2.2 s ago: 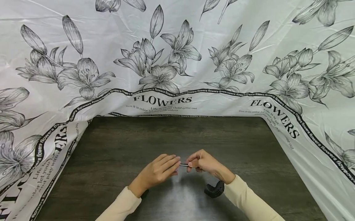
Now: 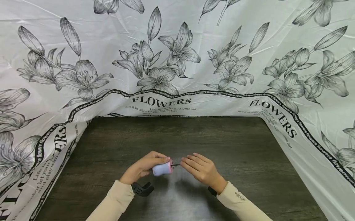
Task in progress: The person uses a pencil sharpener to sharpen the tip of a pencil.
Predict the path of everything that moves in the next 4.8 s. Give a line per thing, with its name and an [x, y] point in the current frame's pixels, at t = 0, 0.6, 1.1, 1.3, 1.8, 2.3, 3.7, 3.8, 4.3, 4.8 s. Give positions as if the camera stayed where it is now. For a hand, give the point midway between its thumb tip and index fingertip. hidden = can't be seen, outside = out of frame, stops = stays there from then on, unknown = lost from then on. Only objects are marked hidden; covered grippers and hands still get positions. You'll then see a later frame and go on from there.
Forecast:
lavender and pink pencil sharpener: [163, 169] [172, 169] [167, 158] [164, 159] [161, 168] [170, 172] [170, 171] [171, 172] [163, 165] [166, 164]
black pencil: [184, 164] [192, 168] [187, 159] [185, 158] [183, 164] [190, 171] [189, 169] [191, 171] [183, 163] [186, 164]
left hand: [168, 161] [176, 170] [172, 159] [169, 155] [167, 159] [174, 173] [173, 172] [174, 175] [167, 160] [171, 168]

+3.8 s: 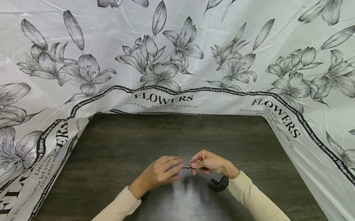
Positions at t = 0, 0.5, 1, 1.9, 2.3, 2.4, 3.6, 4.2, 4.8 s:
lavender and pink pencil sharpener: [175, 168] [166, 162] [169, 160] [165, 166] [171, 164] [171, 166] [167, 157] [164, 152] [161, 152]
black pencil: [194, 168] [187, 160] [189, 160] [186, 160] [190, 162] [190, 162] [189, 157] [195, 151] [203, 153]
left hand: [178, 171] [171, 157] [175, 164] [170, 157] [174, 167] [174, 168] [169, 160] [165, 153] [163, 152]
right hand: [185, 167] [181, 159] [180, 163] [179, 159] [180, 163] [180, 163] [184, 159] [191, 153] [197, 153]

